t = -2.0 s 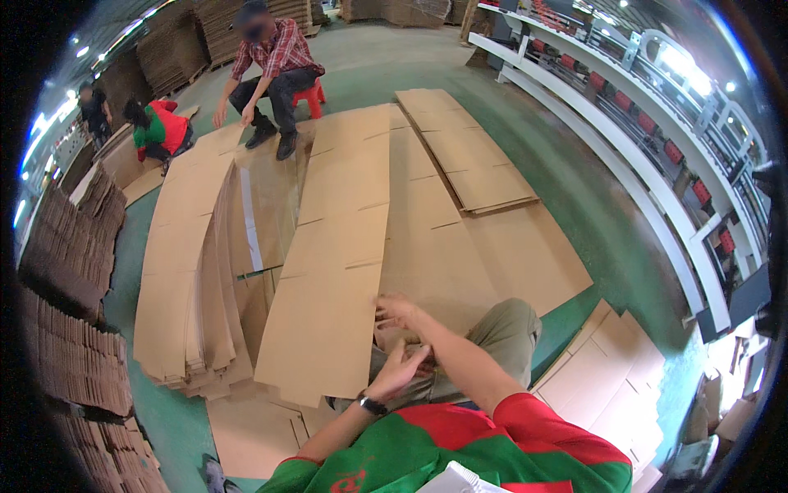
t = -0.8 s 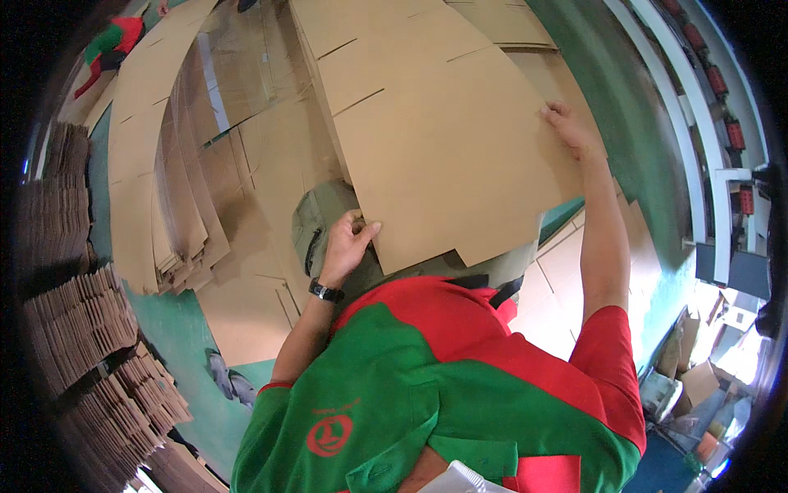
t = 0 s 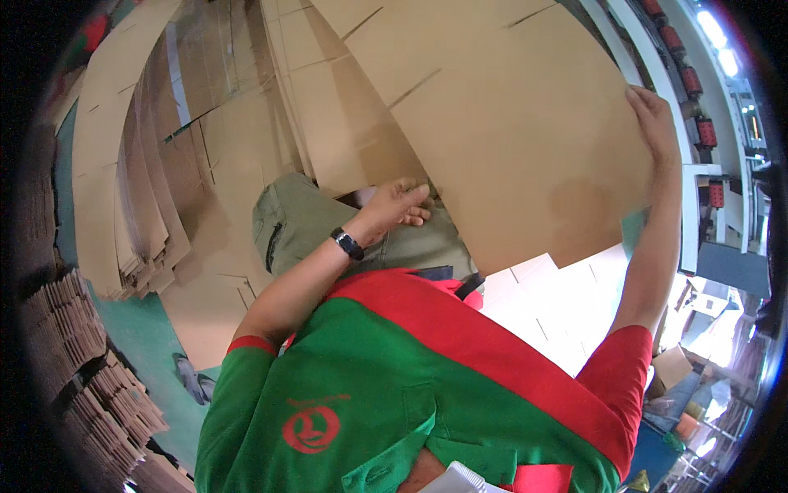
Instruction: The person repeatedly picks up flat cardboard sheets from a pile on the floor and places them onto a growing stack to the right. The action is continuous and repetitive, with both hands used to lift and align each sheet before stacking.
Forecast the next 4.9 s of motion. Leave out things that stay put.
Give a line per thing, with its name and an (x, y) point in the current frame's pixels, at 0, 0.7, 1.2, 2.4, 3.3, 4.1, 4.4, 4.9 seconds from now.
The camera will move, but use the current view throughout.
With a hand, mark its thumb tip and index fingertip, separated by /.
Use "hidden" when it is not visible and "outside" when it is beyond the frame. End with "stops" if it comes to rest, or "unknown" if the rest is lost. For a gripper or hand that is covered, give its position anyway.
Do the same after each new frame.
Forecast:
flat slotted cardboard sheet: (499, 99) (556, 116) (533, 92) (583, 347) (590, 281) stops
flat slotted cardboard sheet: (105, 142) (105, 142) (105, 142) (105, 142) (105, 142) (105, 142) (105, 142) (130, 109)
left hand: (425, 187)/(427, 189) (441, 117)/(448, 124) (411, 69)/(421, 71) (335, 86)/(339, 84) (257, 134)/(264, 131) (179, 268)/(178, 264) (165, 296)/(167, 288) (142, 257)/(149, 247)
right hand: (629, 93)/(624, 91) (719, 208)/(714, 196) (695, 175)/(689, 167) (544, 420)/(545, 420) (467, 425)/(469, 432) (411, 147)/(409, 136) (411, 149)/(410, 136) (419, 157)/(419, 146)

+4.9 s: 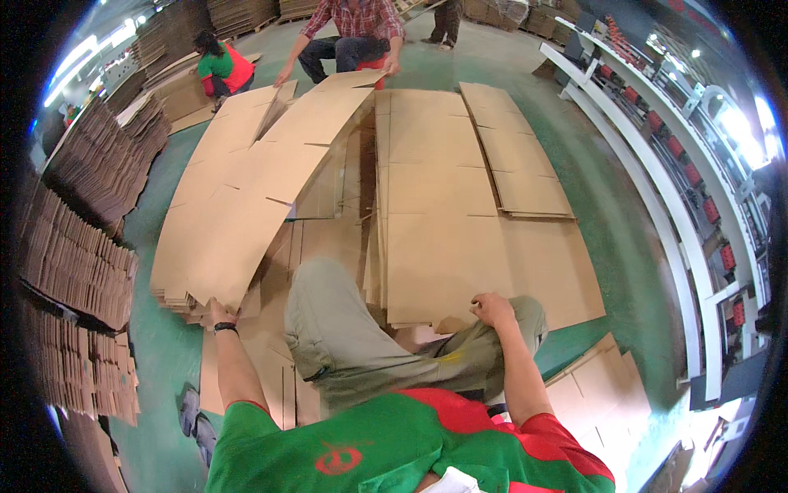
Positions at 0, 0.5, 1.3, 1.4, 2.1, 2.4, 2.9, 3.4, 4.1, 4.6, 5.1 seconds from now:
flat slotted cardboard sheet: (265, 179) (315, 160) (433, 203) (435, 207) (428, 215) (434, 215) (478, 222) (571, 239) (573, 242) (584, 260) (596, 264)
small yellowish-brown block: hidden hidden (465, 303) (393, 241) hidden hidden hidden hidden hidden hidden hidden
left hand: (213, 293)/(222, 291) (248, 251)/(253, 248) (464, 306)/(462, 308) (406, 250)/(393, 242) (364, 248)/(356, 253) (372, 251)/(366, 255) (436, 271)/(435, 272) (465, 251)/(474, 258) (493, 266)/(495, 266) (494, 267)/(493, 271) (505, 258)/(509, 260)
right hand: (473, 310)/(475, 302) (464, 306)/(465, 296) (494, 278)/(490, 273) (496, 277)/(491, 272) (510, 278)/(507, 271) (520, 280)/(520, 275) (585, 255)/(582, 254) (697, 250)/(692, 240) (718, 311)/(716, 300) (722, 308)/(720, 294) (730, 275)/(727, 264)

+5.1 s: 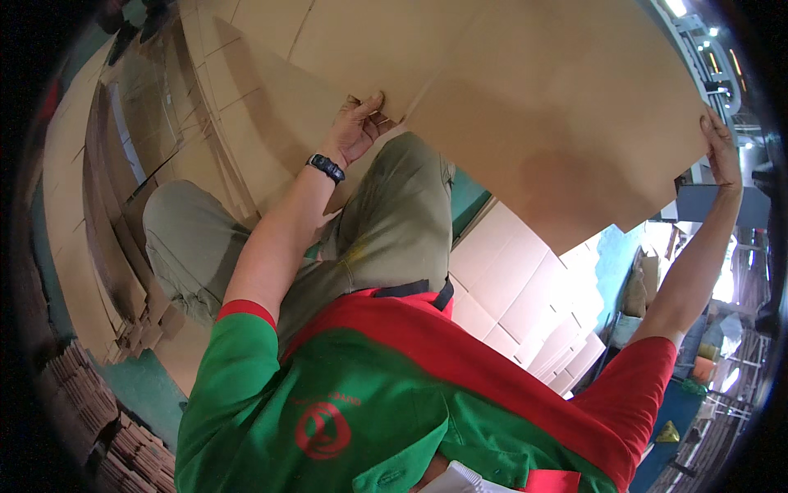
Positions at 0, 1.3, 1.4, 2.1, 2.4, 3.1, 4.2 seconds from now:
flat slotted cardboard sheet: (505, 74) (428, 93) (434, 87) (567, 182) (556, 304) (539, 238) (502, 217)
flat slotted cardboard sheet: (68, 210) (68, 210) (68, 210) (68, 210) (68, 210) (68, 210) (100, 207)
small yellowish-brown block: hidden hidden hidden (365, 133) (347, 131) (308, 127) hidden
left hand: (372, 96)/(380, 97) (406, 177)/(416, 171) (414, 178)/(423, 174) (376, 134)/(378, 131) (324, 123)/(329, 121) (316, 127)/(317, 122) (141, 326)/(144, 310)
right hand: (703, 116)/(695, 100) (545, 85)/(552, 90) (559, 87)/(562, 92) (634, 286)/(634, 284) (633, 335)/(637, 333) (546, 280)/(557, 281) (510, 156)/(519, 149)

